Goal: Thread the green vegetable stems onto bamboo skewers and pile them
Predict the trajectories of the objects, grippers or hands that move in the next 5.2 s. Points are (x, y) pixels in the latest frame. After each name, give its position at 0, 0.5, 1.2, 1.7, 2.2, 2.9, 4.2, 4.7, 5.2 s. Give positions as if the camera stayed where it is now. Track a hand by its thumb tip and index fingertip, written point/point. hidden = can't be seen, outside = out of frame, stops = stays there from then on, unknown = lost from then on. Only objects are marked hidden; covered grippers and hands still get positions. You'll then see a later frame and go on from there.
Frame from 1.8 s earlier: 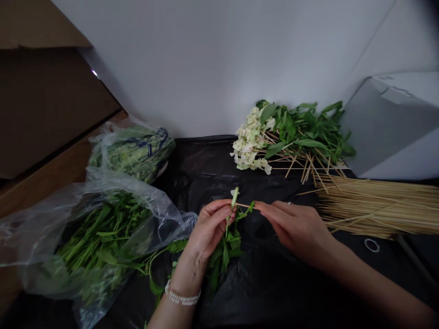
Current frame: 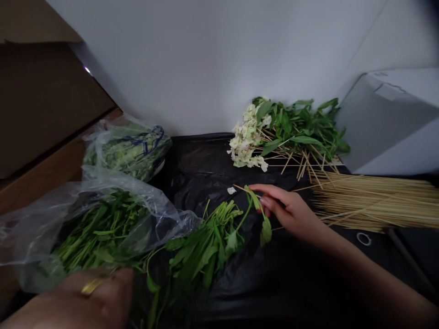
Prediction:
bamboo skewer: (252, 193) (253, 194) (252, 197) (253, 199) (248, 203) (249, 204) (249, 204) (250, 202) (278, 179)
thick green leafy stem: (262, 214) (262, 216) (258, 217) (257, 216) (250, 219) (246, 218) (244, 215) hidden hidden
green leafy stem: (206, 212) (206, 212) (201, 209) (193, 228) (219, 224) (219, 225) (235, 228) (241, 228) (256, 194)
right hand: (265, 198)/(249, 189) (267, 201)/(252, 190) (265, 204)/(248, 192) (267, 205)/(250, 193) (267, 210)/(245, 198) (265, 210)/(245, 198) (264, 211)/(243, 199) (263, 210)/(243, 195) (283, 186)/(275, 164)

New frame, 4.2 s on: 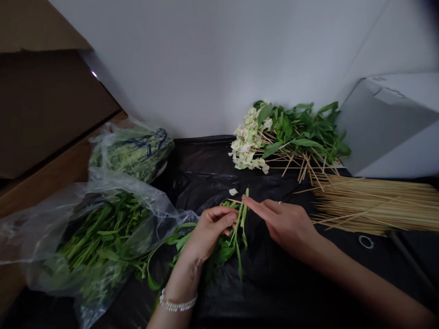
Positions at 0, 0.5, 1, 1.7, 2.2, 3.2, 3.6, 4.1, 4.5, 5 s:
bamboo skewer: (250, 206) (251, 204) (278, 181) (269, 186) (262, 192) (252, 203) (251, 203) (250, 207) (250, 210) (293, 178)
green leafy stem: (236, 228) (243, 229) (257, 195) (253, 197) (249, 201) (242, 212) (242, 213) hidden hidden hidden
green leafy stem: hidden hidden hidden (201, 212) (216, 205) (220, 208) (221, 208) (223, 208) (235, 215) (259, 203)
left hand: (240, 215)/(240, 216) (225, 224)/(239, 228) unknown
right hand: (265, 212)/(244, 200) (264, 212)/(244, 197) (283, 188)/(276, 166) (278, 193)/(267, 172) (271, 199)/(259, 179) (261, 206)/(253, 200) (260, 207)/(252, 201) (258, 211)/(249, 206) (254, 214)/(249, 210) (293, 182)/(286, 182)

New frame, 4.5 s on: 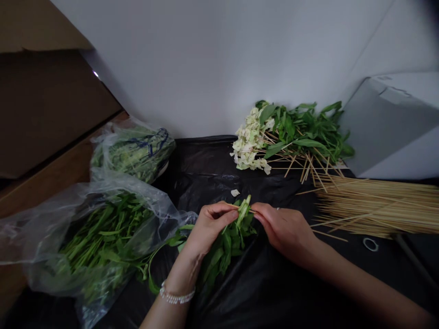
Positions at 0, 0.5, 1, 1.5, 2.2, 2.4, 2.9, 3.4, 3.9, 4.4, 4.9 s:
bamboo skewer: (252, 211) (297, 179) (289, 185) (292, 187) (255, 204) (252, 205) (250, 208) (250, 211) (250, 211) (250, 211) (304, 171)
green leafy stem: (238, 217) (262, 204) (269, 213) (269, 216) hidden hidden hidden hidden hidden hidden hidden
green leafy stem: hidden hidden hidden (223, 220) (220, 212) (220, 213) (223, 214) (231, 218) (233, 216) (234, 218) hidden
left hand: (238, 212)/(240, 213) (208, 192)/(227, 208) (220, 208)/(219, 213) (223, 215)/(226, 208) (224, 205)/(223, 199) (225, 206)/(224, 199) (228, 208)/(226, 203) (237, 212)/(235, 210) (235, 212)/(233, 219) (224, 203)/(221, 209) (200, 197)/(193, 186)
right hand: (257, 215)/(251, 211) (298, 184)/(290, 183) (293, 191)/(285, 190) (294, 193)/(283, 192) (263, 209)/(257, 207) (263, 211)/(254, 207) (263, 212)/(252, 209) (262, 216)/(250, 212) (262, 215)/(252, 210) (260, 215)/(252, 211) (301, 182)/(295, 183)

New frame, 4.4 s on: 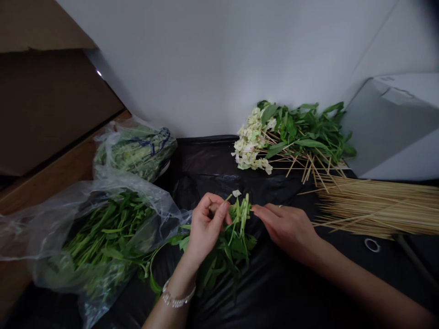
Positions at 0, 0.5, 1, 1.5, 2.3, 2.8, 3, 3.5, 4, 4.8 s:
bamboo skewer: (252, 210) (306, 170) (300, 174) (275, 191) (251, 208) (251, 208) (251, 209) (253, 204) (258, 198) (251, 205)
green leafy stem: hidden hidden (223, 222) (211, 216) (216, 218) (220, 218) (226, 218) (230, 212) (230, 207) hidden
green leafy stem: hidden hidden hidden hidden hidden hidden hidden (219, 224) (205, 211) (218, 215)
left hand: (226, 202)/(223, 208) (201, 196)/(195, 185) (227, 215)/(228, 214) (214, 197)/(214, 194) (225, 202)/(226, 199) (229, 203)/(229, 203) (233, 204)/(233, 205) (226, 219)/(227, 215) (202, 204)/(205, 196) (224, 204)/(224, 199)
right hand: (261, 215)/(253, 210) (303, 182)/(297, 183) (300, 182)/(293, 182) (283, 197)/(274, 195) (265, 214)/(250, 208) (265, 215)/(249, 209) (265, 217)/(248, 210) (265, 211)/(252, 205) (269, 207)/(257, 200) (268, 214)/(253, 206)

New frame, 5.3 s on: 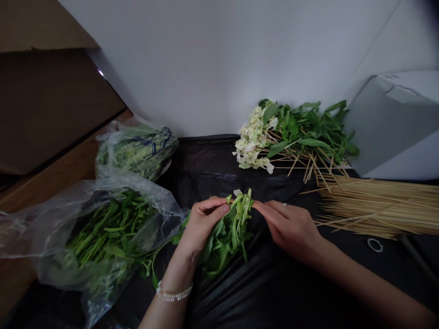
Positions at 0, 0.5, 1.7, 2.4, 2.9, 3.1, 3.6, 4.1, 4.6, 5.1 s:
bamboo skewer: (252, 206) (251, 206) (248, 207) (232, 190) (329, 129) (314, 142) (343, 123) (362, 152) stops
left hand: (230, 207)/(229, 203) (227, 203)/(235, 205) (239, 214)/(238, 215) (161, 194)/(208, 196) (209, 191)/(233, 207) (224, 200)/(235, 208) (233, 208)/(236, 209) stops
right hand: (270, 213)/(253, 205) (268, 213)/(252, 206) (263, 213)/(252, 211) (285, 196)/(272, 193) (309, 161)/(307, 157) (302, 166)/(307, 153) (332, 153)/(327, 146) (332, 155)/(340, 137) (341, 177)/(337, 179) (316, 187)/(311, 190)

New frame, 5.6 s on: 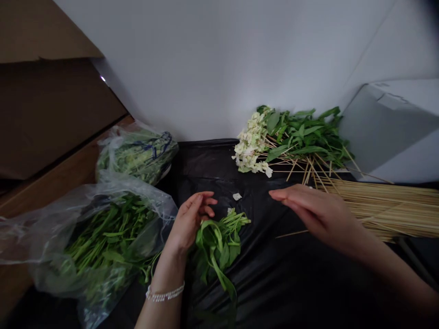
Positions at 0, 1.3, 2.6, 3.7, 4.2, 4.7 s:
bamboo skewer: (285, 197) (269, 202) (260, 199) (251, 209) (255, 214) (256, 196)
long green leafy stem: (211, 247) (211, 210) (216, 221) (211, 217) (222, 219) (230, 215)
left hand: (206, 195)/(213, 195) (214, 211)/(215, 206) (218, 203)/(219, 199) (215, 202)/(213, 198) (227, 209)/(225, 206) (221, 200)/(240, 213)
right hand: (288, 204)/(268, 198) (272, 207)/(260, 203) (271, 206)/(261, 200) (268, 216)/(251, 208) (266, 219)/(248, 212) (272, 206)/(258, 200)

